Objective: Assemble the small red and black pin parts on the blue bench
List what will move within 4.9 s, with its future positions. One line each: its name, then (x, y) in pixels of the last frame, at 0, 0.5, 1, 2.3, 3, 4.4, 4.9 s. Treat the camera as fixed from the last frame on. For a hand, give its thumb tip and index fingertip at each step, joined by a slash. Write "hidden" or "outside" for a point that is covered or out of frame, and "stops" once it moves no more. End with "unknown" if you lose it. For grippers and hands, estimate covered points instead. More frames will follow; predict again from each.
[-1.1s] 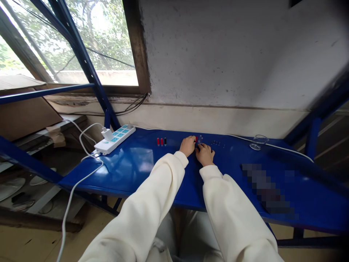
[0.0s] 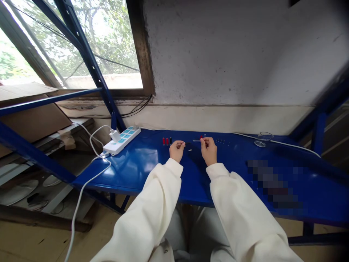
black pen cap: (182, 143) (185, 143) (189, 146) (192, 144) (175, 138) stops
clear pen barrel: (197, 140) (196, 141) (197, 142) (196, 145) (174, 143) stops
left hand: (185, 143)/(184, 143) (186, 144)/(186, 140) (192, 147)/(191, 142) (194, 143)/(194, 143) (172, 138)/(175, 139) (198, 144)/(200, 131) (198, 140)/(200, 140)
right hand: (202, 140)/(202, 140) (201, 139)/(201, 141) (200, 140)/(201, 142) (199, 142)/(199, 140) (198, 142)/(196, 142) (203, 149)/(208, 141) (203, 148)/(204, 142)

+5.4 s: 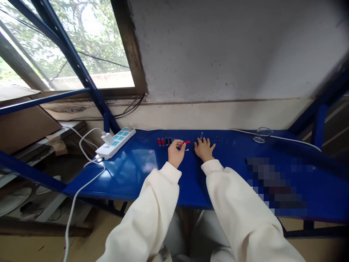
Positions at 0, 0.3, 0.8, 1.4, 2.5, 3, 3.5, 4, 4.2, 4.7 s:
red pen cap: (187, 143) (185, 144) (184, 143) (184, 143) (190, 140) (174, 137) stops
clear pen barrel: (202, 135) (201, 135) (191, 142) (192, 141) (193, 142) (175, 143) stops
left hand: (185, 143)/(184, 143) (184, 145)/(182, 145) (182, 144)/(180, 144) (181, 144)/(180, 144) (189, 140)/(190, 140) (174, 139)/(175, 140) (173, 138)/(175, 139) (175, 138)/(177, 135) (178, 136)/(179, 132) (175, 142)/(178, 148)
right hand: (196, 142)/(198, 138) (197, 142)/(198, 138) (196, 139)/(195, 140) (197, 138)/(197, 140) (196, 140)/(191, 140) (194, 141)/(190, 141) (194, 141)/(190, 141) (194, 141)/(190, 141) (194, 141)/(190, 141) (194, 143)/(192, 149)

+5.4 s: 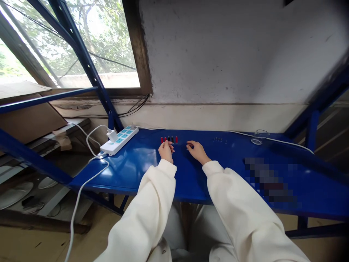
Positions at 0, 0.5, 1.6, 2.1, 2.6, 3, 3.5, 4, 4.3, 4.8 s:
red pen cap: (177, 139) (177, 139) (188, 144) (189, 145) (188, 145) (188, 147) (183, 147) (185, 148) (195, 140) (198, 136)
clear pen barrel: (177, 143) (177, 144) (192, 144) (193, 145) (192, 145) (188, 140) (187, 144) (189, 147) hidden hidden
left hand: (168, 140)/(172, 144) (168, 141)/(172, 144) (186, 144)/(184, 143) (188, 145)/(187, 145) (186, 142)/(185, 145) (186, 143)/(184, 146) (183, 142)/(185, 145) (185, 144)/(184, 146) (180, 145)/(181, 146) (183, 147)/(185, 148)
right hand: (188, 145)/(186, 143) (176, 144)/(178, 143) (194, 143)/(190, 141) (194, 140)/(193, 150) (192, 141)/(192, 150) (193, 140)/(191, 143) (184, 150)/(185, 151) (183, 150)/(184, 151) (193, 141)/(194, 143) (197, 138)/(199, 138)

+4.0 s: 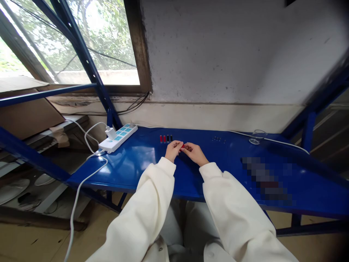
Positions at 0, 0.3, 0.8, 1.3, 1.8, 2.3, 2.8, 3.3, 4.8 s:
black pen cap: (171, 138) (171, 138) (171, 138) (171, 138) (174, 139) (176, 140) (183, 142) stops
red pen cap: (184, 146) (194, 139) (197, 134) stops
clear pen barrel: hidden hidden (171, 142) (171, 142) (177, 142) (182, 142) (188, 142) stops
clear pen barrel: (188, 146) hidden hidden hidden (200, 133) stops
left hand: (183, 143)/(183, 144) (178, 143)/(180, 145) (182, 145)/(183, 147) (183, 147)/(185, 144) (177, 143)/(171, 133) (177, 141)/(179, 139) (184, 142)/(183, 140) (185, 142)/(183, 140) (182, 138)/(179, 149)
right hand: (182, 149)/(183, 150) (192, 140)/(193, 142) (196, 137)/(197, 137) (198, 138)/(198, 138) (198, 139)/(199, 138) (199, 140)/(201, 139) (193, 138)/(192, 148) (192, 139)/(192, 148) (190, 141)/(190, 150)

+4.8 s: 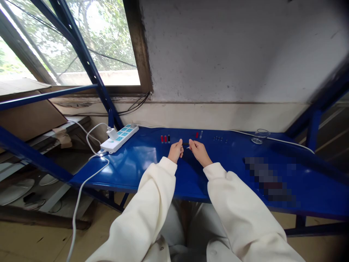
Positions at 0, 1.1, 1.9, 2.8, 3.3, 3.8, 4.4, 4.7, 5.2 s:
black pen cap: (184, 143) (183, 143) (179, 140) (183, 146) (184, 146) (201, 140) (197, 136) stops
clear pen barrel: (188, 143) (187, 143) (190, 136) (186, 141) (189, 145) (201, 134) (201, 133) (201, 133) (200, 136)
left hand: (183, 138)/(181, 149) (180, 138)/(176, 147) (177, 137)/(178, 143) (184, 141)/(183, 145) (184, 142)/(184, 142) (185, 145)/(186, 145) (187, 146)/(188, 147) (187, 146)/(188, 147) (184, 147)/(185, 145)
right hand: (191, 141)/(191, 150) (189, 143)/(187, 145) (194, 140)/(193, 139) (185, 147)/(185, 148) (185, 149)/(186, 150) (201, 141)/(203, 142) (197, 140)/(199, 141) (199, 141)/(200, 141) (200, 140)/(202, 142)

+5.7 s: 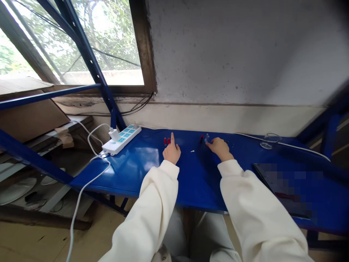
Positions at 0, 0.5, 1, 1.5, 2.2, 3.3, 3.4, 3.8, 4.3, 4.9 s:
black pen cap: (175, 141) (177, 142) (190, 147) (191, 146) (190, 150) (200, 145) stops
clear pen barrel: (180, 145) (187, 146) (195, 147) (195, 146) (192, 142) (204, 143) (207, 140) (206, 140) (206, 141) (209, 142)
left hand: (179, 146)/(172, 136) (177, 143)/(179, 141) (191, 146)/(190, 144) (190, 146)/(189, 144) (189, 143)/(188, 145) (186, 148)/(186, 145) (186, 148)/(186, 145) (188, 149)/(188, 147) (189, 150)/(189, 148) (189, 154)/(192, 153)
right hand: (206, 143)/(210, 144) (199, 144)/(199, 148) (199, 144)/(198, 153) (198, 144)/(198, 152) (199, 144)/(197, 148) (199, 147)/(200, 148) (202, 146)/(203, 147) (202, 144)/(203, 145) (201, 145)/(203, 146) (206, 145)/(208, 147)

